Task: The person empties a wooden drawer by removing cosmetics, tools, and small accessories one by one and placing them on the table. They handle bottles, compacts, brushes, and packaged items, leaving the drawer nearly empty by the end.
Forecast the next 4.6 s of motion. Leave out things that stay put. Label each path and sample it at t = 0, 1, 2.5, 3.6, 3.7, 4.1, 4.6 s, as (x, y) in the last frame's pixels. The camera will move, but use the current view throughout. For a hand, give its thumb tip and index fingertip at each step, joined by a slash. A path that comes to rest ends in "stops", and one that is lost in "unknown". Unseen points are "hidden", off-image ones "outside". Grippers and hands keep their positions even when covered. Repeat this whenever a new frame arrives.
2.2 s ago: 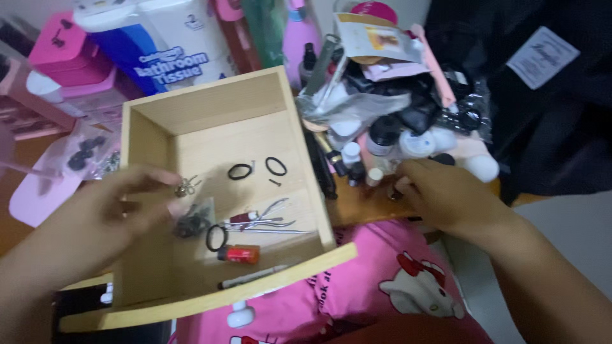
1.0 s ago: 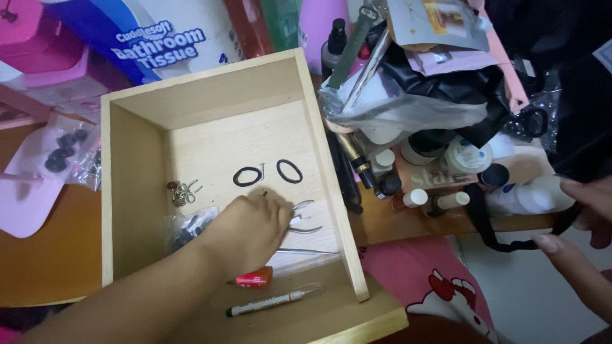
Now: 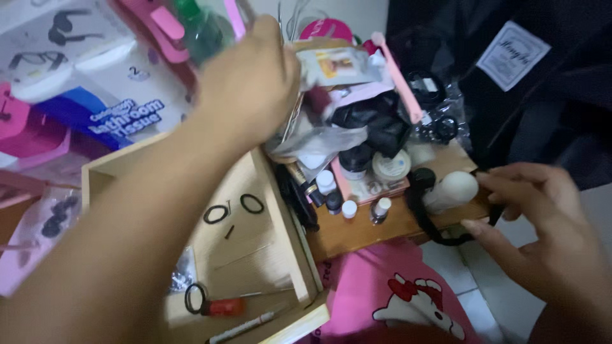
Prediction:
metal cuticle nippers: (292, 24) (366, 59) hidden hidden hidden hidden hidden
dark red lip tint tube: (318, 99) (362, 103) stops
thick black hair tie: (216, 214) hidden (216, 168) hidden hidden (291, 112) (280, 145)
thin black hair tie: (251, 204) (251, 204) (251, 204) (254, 200) (247, 180) (288, 113) (279, 146)
left hand: (289, 49)/(269, 47) (343, 68)/(305, 41) (212, 165)/(194, 159) (248, 198)/(241, 186) (246, 193)/(228, 185) (255, 145)/(246, 135) (261, 159)/(259, 159)
right hand: (470, 228)/(486, 182) (379, 170)/(381, 124) (382, 129)/(376, 97) (376, 99)/(397, 86) (360, 105)/(375, 90) (280, 137)/(284, 134) (289, 125)/(288, 125)

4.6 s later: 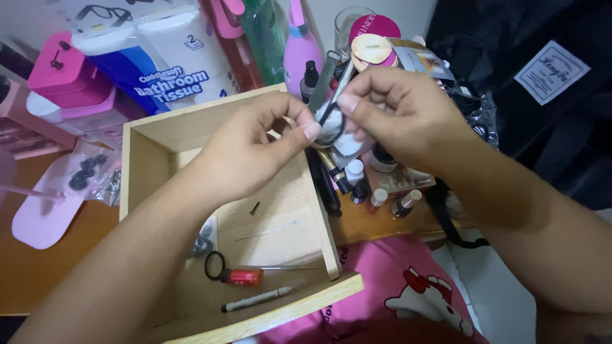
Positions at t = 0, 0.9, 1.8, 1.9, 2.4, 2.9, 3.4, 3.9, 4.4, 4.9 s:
thick black hair tie: (328, 124) (383, 78) stops
thin black hair tie: (328, 124) (383, 78) stops
left hand: (313, 133)/(308, 134) (261, 182)/(251, 182) (252, 200)/(247, 179) (201, 159)/(215, 141) (106, 221)/(104, 216) (132, 214)/(129, 212) (115, 211)/(109, 211) (116, 211)/(111, 213) stops
right hand: (346, 103)/(341, 104) (417, 105)/(428, 80) (529, 180)/(536, 171) (530, 180)/(535, 170) (511, 165)/(515, 153) (263, 225)/(257, 218) (268, 222)/(271, 222) (370, 66)/(379, 56) (258, 171)/(246, 172) (215, 239)/(211, 233)

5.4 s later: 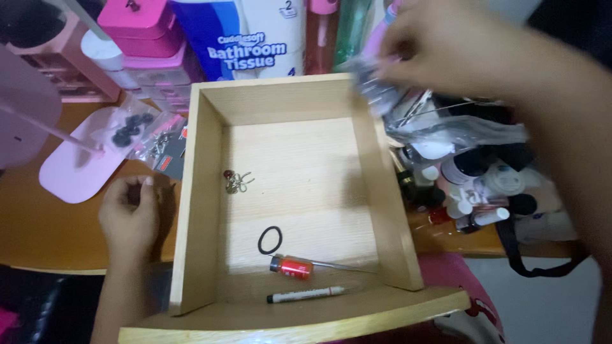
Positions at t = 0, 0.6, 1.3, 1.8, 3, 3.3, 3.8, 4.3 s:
black hair tie: (270, 240) (270, 240) (266, 244) (369, 79) (429, 112) stops
clear bag of black pieces: (375, 86) (414, 103) stops
long metal rod: (332, 265) (332, 265) (332, 265) (332, 265) hidden hidden hidden (465, 112)
right hand: (385, 71)/(392, 65) (340, 148)/(310, 138) (278, 230)/(276, 230) (380, 80)/(387, 76) (300, 261)/(288, 251) (284, 246)/(274, 233) (422, 43)/(430, 34) (426, 69)/(429, 35)

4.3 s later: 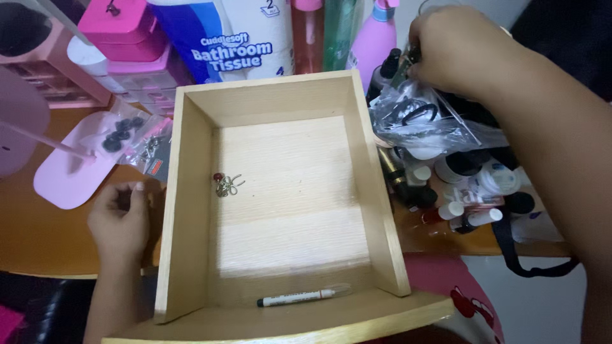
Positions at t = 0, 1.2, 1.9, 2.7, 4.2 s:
metal bow keychain with red bead: (227, 184) (224, 171) (479, 65) hidden hidden
white roll-on deodorant: (535, 227) (535, 227) (535, 227) (588, 204) (199, 127)
left hand: (139, 186)/(139, 189) (134, 184)/(135, 187) (114, 193)/(114, 194) (129, 188)/(128, 193) (119, 191)/(121, 196)
right hand: (417, 73)/(419, 39) (223, 160)/(218, 152) (471, 64)/(492, 50) (571, 229)/(554, 187) (405, 164)/(418, 163)

